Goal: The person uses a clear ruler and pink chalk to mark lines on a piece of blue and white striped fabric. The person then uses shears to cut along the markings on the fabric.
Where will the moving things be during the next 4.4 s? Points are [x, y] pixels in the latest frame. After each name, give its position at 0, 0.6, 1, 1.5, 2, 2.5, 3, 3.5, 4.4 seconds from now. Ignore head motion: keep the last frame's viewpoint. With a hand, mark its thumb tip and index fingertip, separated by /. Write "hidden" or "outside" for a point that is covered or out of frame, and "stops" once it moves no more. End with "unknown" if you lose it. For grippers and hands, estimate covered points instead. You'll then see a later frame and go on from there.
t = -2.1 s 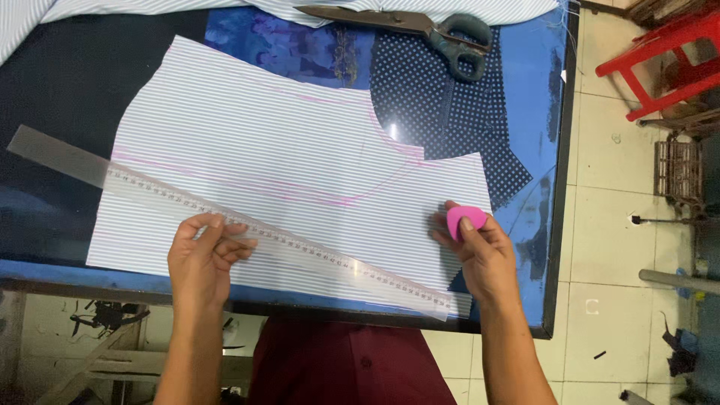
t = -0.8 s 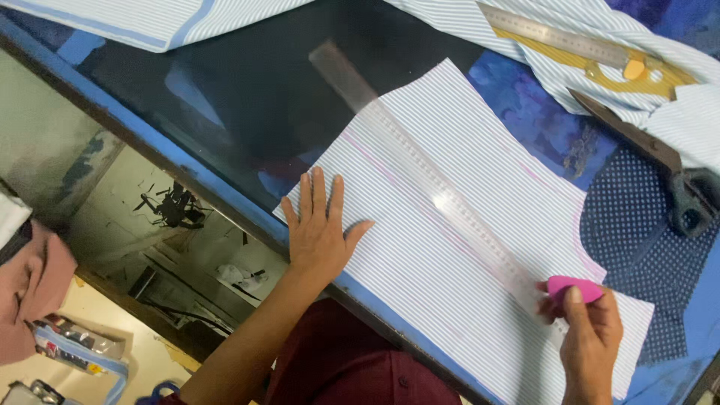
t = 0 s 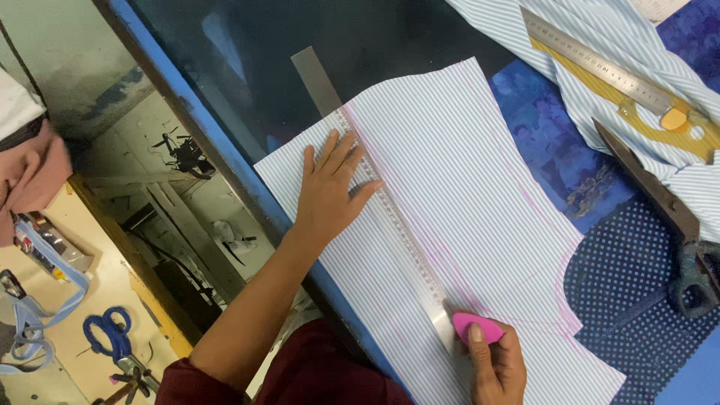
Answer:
pink tailor's chalk: [477, 328] [473, 329] [475, 325] [474, 320] [529, 169] [461, 200] [452, 206] [452, 209] [372, 104]
blue and white striped fabric panel: [428, 231] [428, 231] [428, 231] [428, 231] [420, 225] [405, 237] [402, 240] [401, 246] [378, 238]
left hand: [378, 184]/[362, 148] [386, 193]/[364, 145] [388, 205]/[363, 146] [391, 203]/[362, 147] [398, 213]/[380, 185] [397, 216]/[376, 187] [394, 217]/[377, 164] [395, 219]/[376, 160] [368, 216]/[369, 193]
right hand: [474, 330]/[469, 320] [471, 332]/[465, 321] [473, 326]/[463, 314] [471, 324]/[469, 308] [523, 171]/[539, 167] [450, 201]/[462, 196] [435, 206]/[446, 203] [449, 212]/[457, 211] [375, 101]/[387, 86]

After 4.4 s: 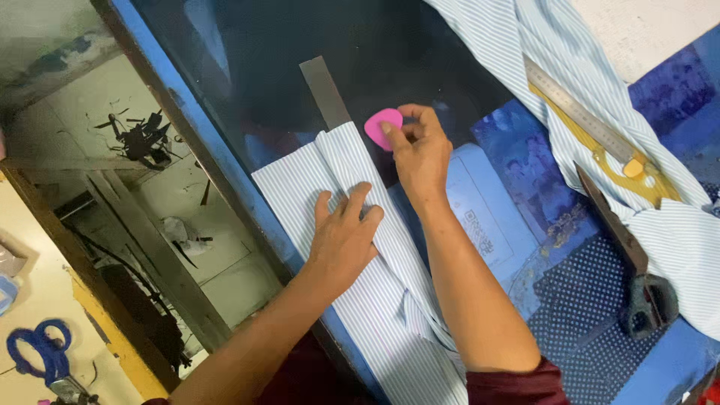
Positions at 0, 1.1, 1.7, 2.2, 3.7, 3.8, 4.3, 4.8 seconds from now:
clear straight ruler: [385, 234] [385, 234] [385, 234] [385, 234] [395, 246] [396, 244] [392, 235] [397, 227]
pink tailor's chalk: [384, 127] [429, 236] [470, 311] [444, 356] [470, 322] [470, 321] [478, 317] [484, 315]
blue and white striped fabric panel: [371, 259] [371, 269] [374, 277] [391, 292] [429, 274] stops
left hand: [367, 237]/[373, 216] [367, 240]/[374, 211] [368, 238]/[374, 214] [380, 230]/[380, 205] [397, 247]/[375, 179] [400, 242]/[376, 175] [398, 234]/[372, 168] [403, 232]/[373, 166]
right hand: [388, 125]/[401, 112] [429, 236]/[435, 222] [468, 311]/[473, 298] [444, 359]/[442, 356] [474, 327]/[474, 323] [473, 326]/[474, 322] [483, 320]/[482, 319] [490, 315]/[490, 316]

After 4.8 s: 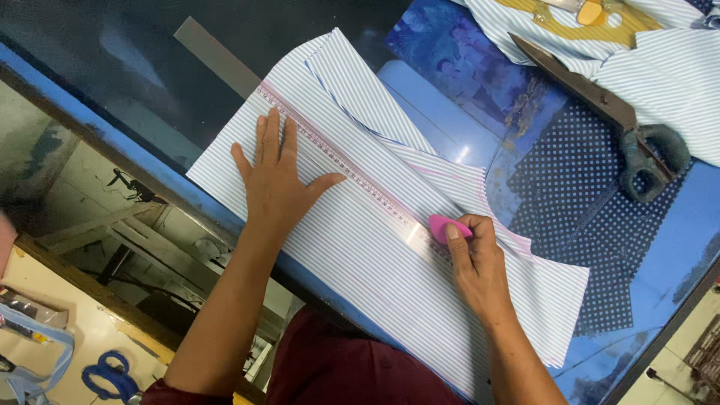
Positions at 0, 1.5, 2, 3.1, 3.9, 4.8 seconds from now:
pink tailor's chalk: [449, 230] [342, 204] [313, 84] [336, 125] [432, 207] [483, 197]
blue and white striped fabric panel: [377, 197] [336, 218] [338, 209] [329, 209] [344, 221] [377, 208]
left hand: [342, 176]/[289, 123] [307, 155]/[315, 118] [302, 169]/[303, 151] [299, 166]/[301, 152] [290, 159]/[298, 155] [378, 203]/[343, 146]
right hand: [453, 228]/[457, 228] [343, 209]/[340, 203] [318, 86]/[323, 60] [341, 124]/[335, 110] [432, 209]/[427, 193] [495, 191]/[493, 191]

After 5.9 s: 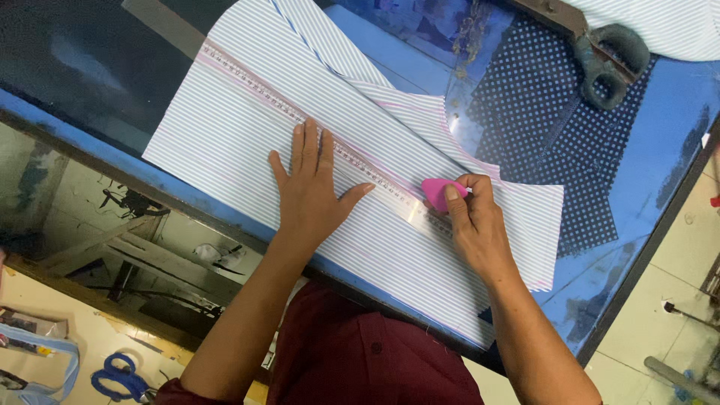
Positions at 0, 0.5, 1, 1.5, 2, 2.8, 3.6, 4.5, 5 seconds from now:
clear straight ruler: [324, 146] [307, 156] [305, 156] [306, 162] [303, 158] [295, 151] stops
pink tailor's chalk: [443, 194] [444, 194] [445, 192] [446, 192] [445, 191] [402, 138] [373, 207] [388, 153] [348, 141]
blue and white striped fabric panel: [349, 169] [349, 169] [349, 169] [349, 169] [349, 169] [329, 170] [313, 191] stops
left hand: [371, 184]/[327, 131] [358, 190]/[308, 145] [367, 196]/[348, 161] [396, 224]/[379, 187] [395, 227]/[377, 187] [385, 225]/[366, 187] [369, 210]/[349, 203] [366, 205]/[348, 210] [360, 202]/[347, 211]
right hand: [453, 187]/[455, 190] [453, 187]/[457, 190] [454, 186]/[456, 189] [455, 182]/[456, 187] [454, 182]/[454, 184] [394, 144]/[403, 135] [372, 215]/[370, 206] [383, 161]/[385, 153] [353, 145]/[346, 121]

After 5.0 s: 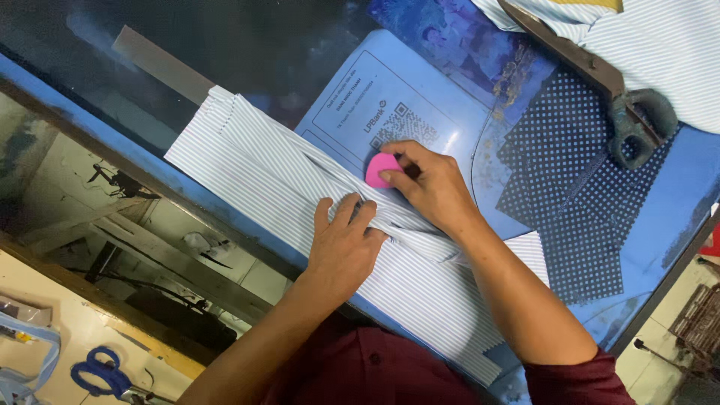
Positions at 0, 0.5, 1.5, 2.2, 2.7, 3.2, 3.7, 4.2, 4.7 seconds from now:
clear straight ruler: [317, 166] [317, 166] [317, 166] [317, 166] [317, 166] [317, 166] [317, 166] [319, 168] [335, 155]
pink tailor's chalk: [382, 170] [413, 192] [441, 236] [459, 185] [419, 183] [450, 156] [474, 151] [471, 228] [478, 226]
blue and white striped fabric panel: [335, 211] [336, 212] [344, 216] [362, 209] [364, 205] [366, 186] [366, 188] [373, 191] [373, 191]
left hand: [385, 230]/[370, 238] [381, 228]/[369, 237] [385, 225]/[372, 212] [357, 180]/[354, 162] [372, 90]/[370, 91] [382, 211]/[356, 176] [373, 203]/[364, 183] [368, 215]/[345, 181] [380, 196]/[360, 162]
right hand: [386, 175]/[384, 150] [416, 197]/[414, 177] [441, 241]/[441, 238] [467, 181]/[464, 179] [424, 182]/[423, 174] [454, 153]/[454, 146] [481, 151]/[480, 144] [479, 226]/[482, 227] [480, 223]/[479, 223]

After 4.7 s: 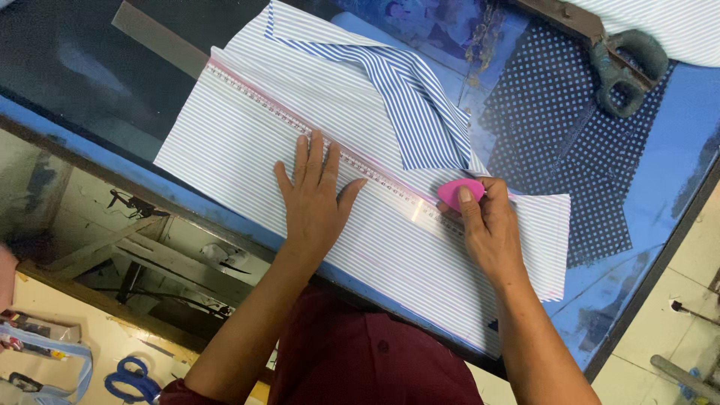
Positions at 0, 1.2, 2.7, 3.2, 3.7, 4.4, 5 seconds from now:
clear straight ruler: [315, 144] [349, 157] [342, 156] stops
pink tailor's chalk: [460, 194] [478, 203] [422, 146] [416, 170] [414, 169] [380, 142] [454, 196]
blue and white striped fabric panel: [354, 174] [354, 174] [335, 174] [331, 185] stops
left hand: [363, 178]/[336, 146] [397, 202]/[373, 169] [389, 194]/[364, 148] [374, 193]/[370, 172] stops
right hand: [461, 190]/[463, 191] [481, 200]/[484, 200] [416, 152]/[429, 145] [409, 179]/[416, 168] [410, 171]/[417, 167] [379, 145]/[377, 125] [456, 200]/[448, 180]

